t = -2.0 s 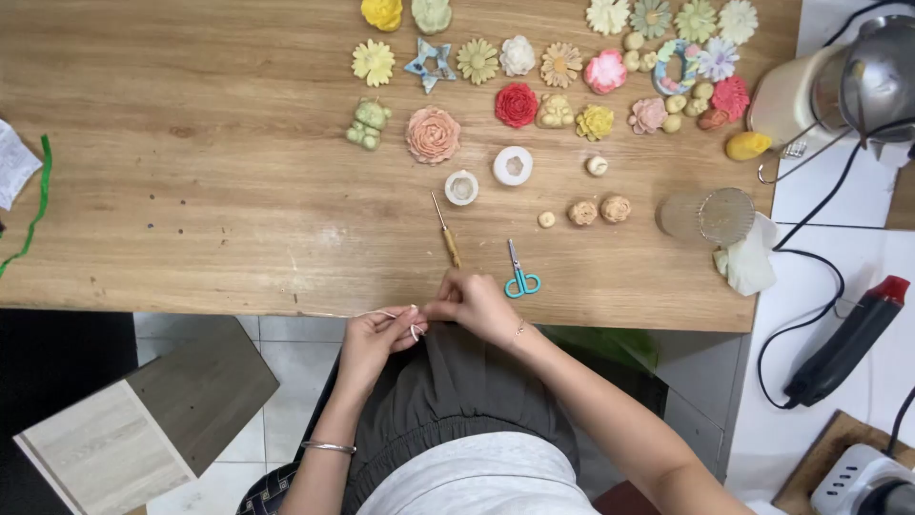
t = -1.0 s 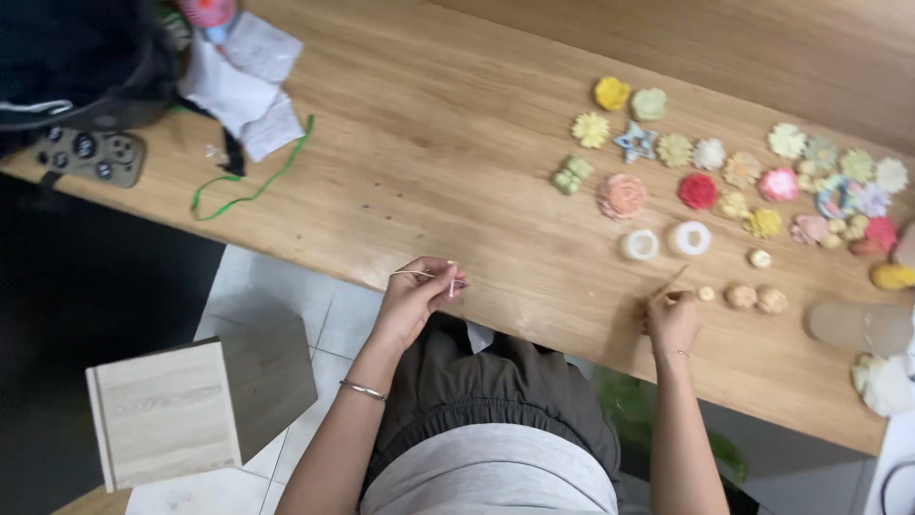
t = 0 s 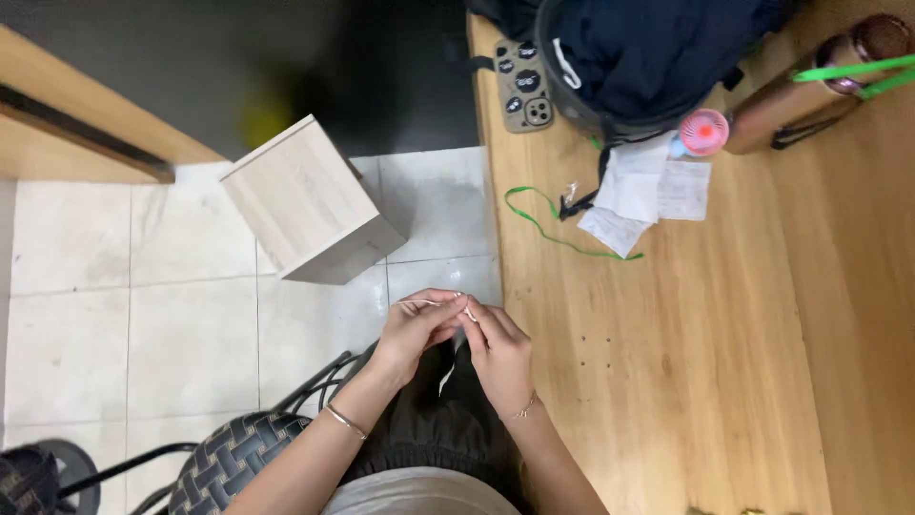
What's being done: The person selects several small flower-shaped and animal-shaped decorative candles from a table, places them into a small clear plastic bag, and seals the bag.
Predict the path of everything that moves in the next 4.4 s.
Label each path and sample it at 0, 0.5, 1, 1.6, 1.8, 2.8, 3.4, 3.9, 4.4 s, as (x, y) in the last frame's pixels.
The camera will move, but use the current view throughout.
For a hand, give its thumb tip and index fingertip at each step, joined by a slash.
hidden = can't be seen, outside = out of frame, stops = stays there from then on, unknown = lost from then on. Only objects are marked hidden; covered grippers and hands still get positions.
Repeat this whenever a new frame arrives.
white candle wick pieces: (466, 309) (348, 241) (193, 141) (88, 129) outside outside outside outside outside
left hand: (457, 306)/(460, 307) (331, 244)/(352, 241) outside/(10, 188) (48, 245)/(54, 265) outside outside outside outside unknown
right hand: (465, 322)/(469, 304) (347, 246)/(346, 235) (184, 144)/(186, 148) (82, 131)/(91, 139) outside outside outside outside outside

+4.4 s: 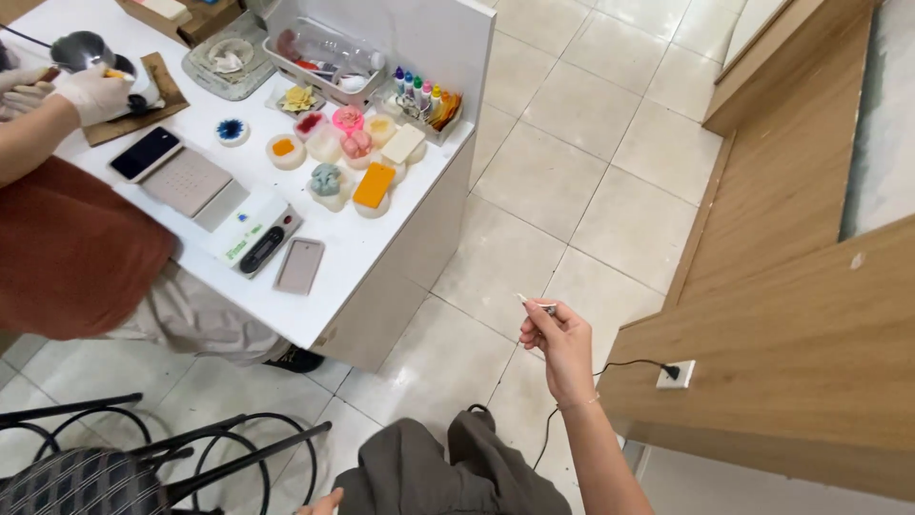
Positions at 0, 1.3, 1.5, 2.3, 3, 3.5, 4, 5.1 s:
pink bear-shaped candle: (356, 143) (356, 143) (356, 143) (356, 143) (356, 143) (356, 143) (361, 144) (345, 98)
right hand: (536, 302)/(530, 304) (417, 126)/(416, 131) (421, 121)/(419, 126) (402, 140)/(392, 135) (403, 160)/(397, 145) (376, 151)/(363, 123) (375, 157)/(359, 132) (364, 107)/(328, 96)

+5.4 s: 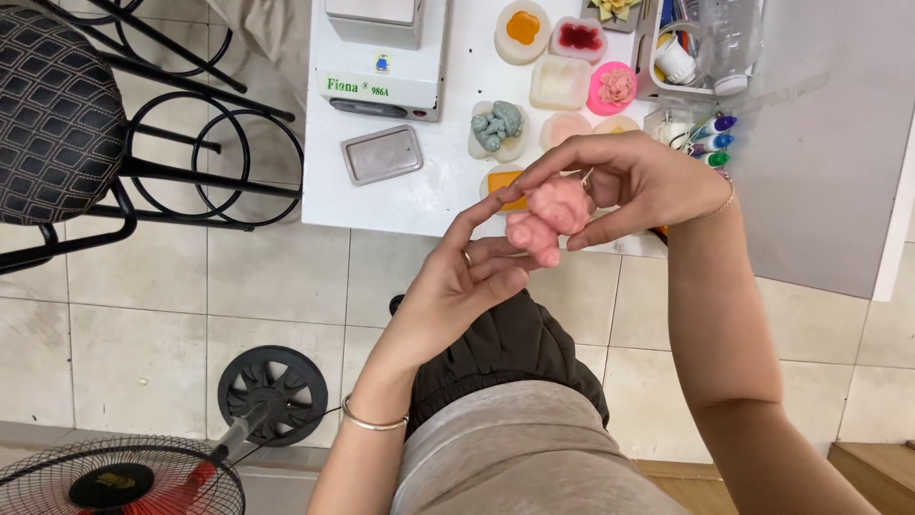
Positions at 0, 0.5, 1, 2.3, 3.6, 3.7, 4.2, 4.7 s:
pink bear-shaped candle: (548, 219) (534, 254) (551, 251) (572, 130) hidden hidden hidden hidden
left hand: (516, 274)/(503, 198) (517, 295)/(505, 226) (534, 291)/(514, 220) (454, 292)/(448, 281) outside outside outside outside
right hand: (574, 242)/(530, 178) (566, 275)/(515, 224) (578, 274)/(530, 221) (572, 154)/(589, 113) outside outside outside outside

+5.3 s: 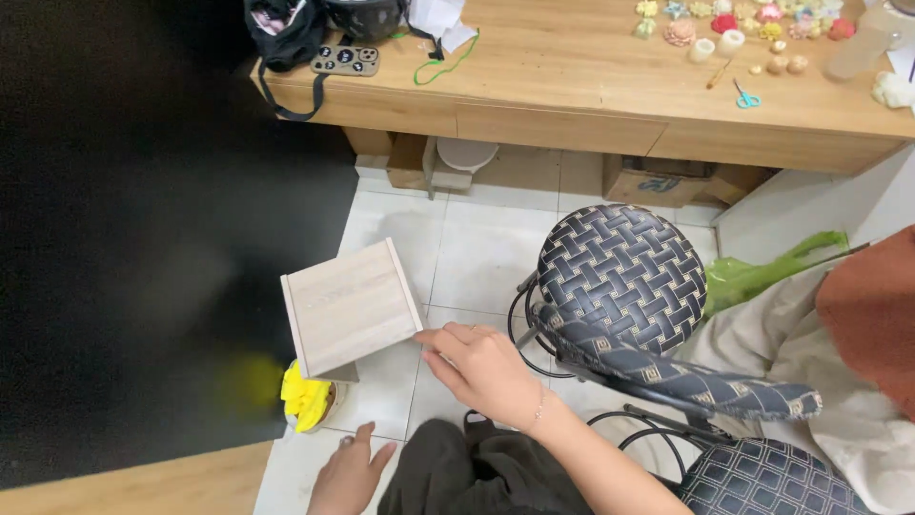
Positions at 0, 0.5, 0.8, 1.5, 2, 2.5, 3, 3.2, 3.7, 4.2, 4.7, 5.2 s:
white tissue: (433, 14) (433, 14) (433, 14) outside outside outside outside outside (784, 5) (769, 50) (741, 31) (665, 67)
left hand: (393, 449)/(369, 429) (476, 133)/(460, 128) (463, 63)/(455, 37) outside (630, 15)/(623, 19) outside/(626, 0) outside/(604, 7) outside/(633, 8) (784, 25)/(780, 16) (761, 53)/(756, 63) (730, 47)/(731, 48) (651, 74)/(651, 79)
right hand: (428, 364)/(420, 345) (619, 303)/(622, 278) (559, 154)/(570, 148) (538, 24)/(549, 16) (625, 32)/(616, 32) (640, 10)/(631, 12) (609, 25)/(607, 34) (639, 14)/(627, 22) (770, 39)/(759, 44) (758, 70)/(751, 69) (735, 54)/(730, 55) (714, 89)/(720, 101)

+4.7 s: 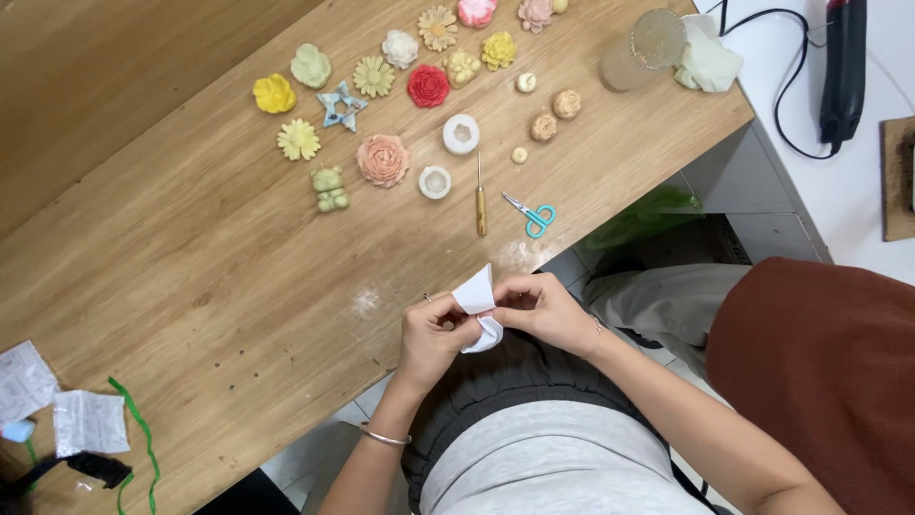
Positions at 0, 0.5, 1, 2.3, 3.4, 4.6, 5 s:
wooden-handled awl: (480, 205) (479, 214) (504, 242) (765, 70) stops
white tissue: (478, 309) (409, 332) (489, 197) (526, 185) (650, 211) hidden (528, 173)
clear plastic cup with wax scraps: (643, 50) (643, 50) (643, 50) (643, 50) (617, 174) (470, 353) (478, 367)
tiny round peach candle: (520, 154) (520, 154) (520, 154) (520, 154) (520, 154) (520, 154) (506, 139)
left hand: (478, 320)/(478, 310) (397, 329)/(401, 326) (482, 225)/(475, 201) (507, 194)/(502, 191) (644, 193)/(614, 127) (505, 344)/(445, 339) (511, 357)/(451, 355)
right hand: (491, 317)/(483, 310) (477, 214)/(495, 219) (503, 260)/(510, 260) (696, 70)/(685, 84) (606, 189)/(608, 177) (523, 182)/(519, 146) (504, 150)/(508, 133)

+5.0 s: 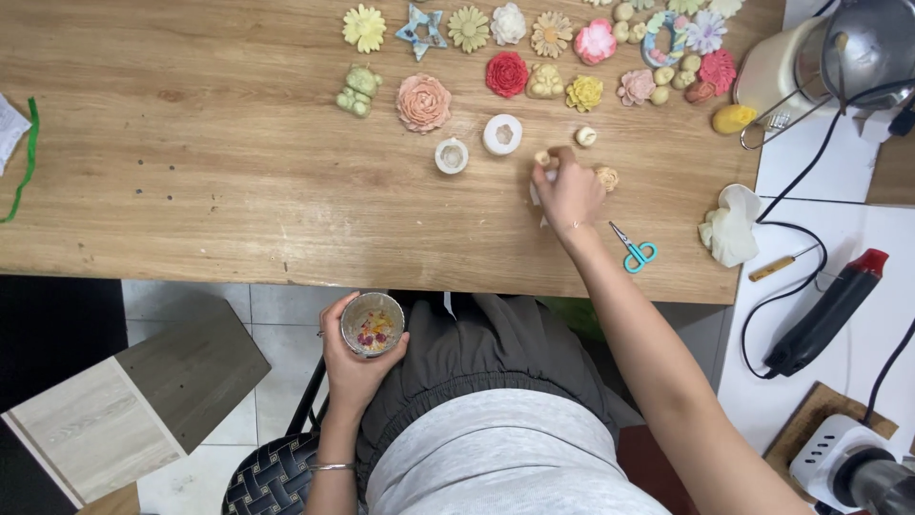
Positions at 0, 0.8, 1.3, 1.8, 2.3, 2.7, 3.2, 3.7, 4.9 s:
white tissue: (538, 200) (514, 184) (529, 203) (469, 290) (450, 300) (454, 199) (387, 253) (377, 310) (449, 231)
clear plastic cup with wax scraps: (372, 325) (396, 334) (443, 307) (448, 312) (448, 319) (414, 313) (396, 310) (385, 328) (355, 222)
tiny round peach candle: (542, 159) (527, 131) stops
left hand: (406, 336)/(356, 296) (410, 355)/(383, 304) (450, 332)/(433, 288) (461, 333)/(437, 291) (465, 333)/(444, 295) (436, 328)/(402, 298) (416, 328)/(381, 297) (406, 335)/(375, 303) (386, 244)/(345, 192)
right hand: (533, 167)/(548, 156) (511, 221)/(502, 183) (537, 227)/(524, 200) (491, 312)/(466, 295) (471, 324)/(440, 306) (460, 235)/(443, 196) (421, 283)/(381, 266) (411, 323)/(371, 310) (461, 203)/(474, 200)

